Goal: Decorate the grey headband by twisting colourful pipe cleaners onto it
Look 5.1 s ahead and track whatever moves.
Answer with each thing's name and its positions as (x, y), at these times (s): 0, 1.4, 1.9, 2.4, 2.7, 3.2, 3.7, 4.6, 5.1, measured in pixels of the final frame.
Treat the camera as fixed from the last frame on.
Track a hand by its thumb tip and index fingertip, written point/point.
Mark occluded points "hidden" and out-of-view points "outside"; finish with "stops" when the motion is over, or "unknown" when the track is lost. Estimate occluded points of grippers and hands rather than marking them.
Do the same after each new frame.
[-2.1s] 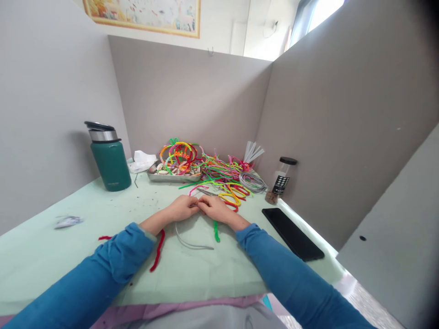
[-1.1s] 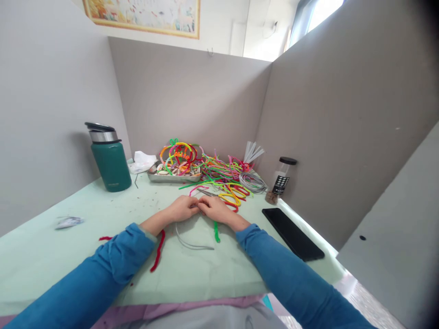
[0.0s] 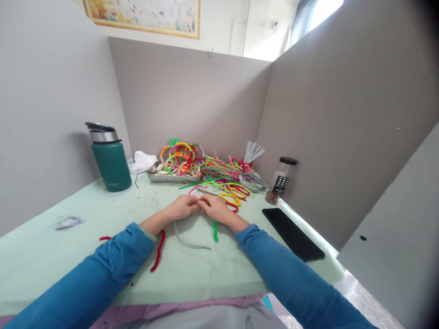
pink pipe cleaner: (193, 191) (194, 189) (194, 188) (193, 189) (194, 191) (194, 191) (195, 192) (196, 208) (197, 206)

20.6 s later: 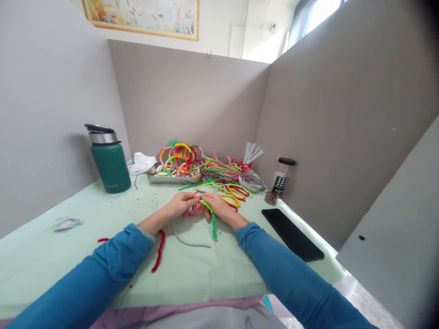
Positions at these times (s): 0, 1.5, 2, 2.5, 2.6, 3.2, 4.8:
pink pipe cleaner: (195, 209) (201, 180) (205, 185) (200, 182) (195, 180) (182, 186) (182, 188)
right hand: (201, 198)/(196, 203) (201, 202)/(197, 200) (203, 197)/(199, 196) (205, 195)/(204, 194) (204, 196)/(205, 194) (203, 196)/(202, 191) (200, 202)/(201, 202)

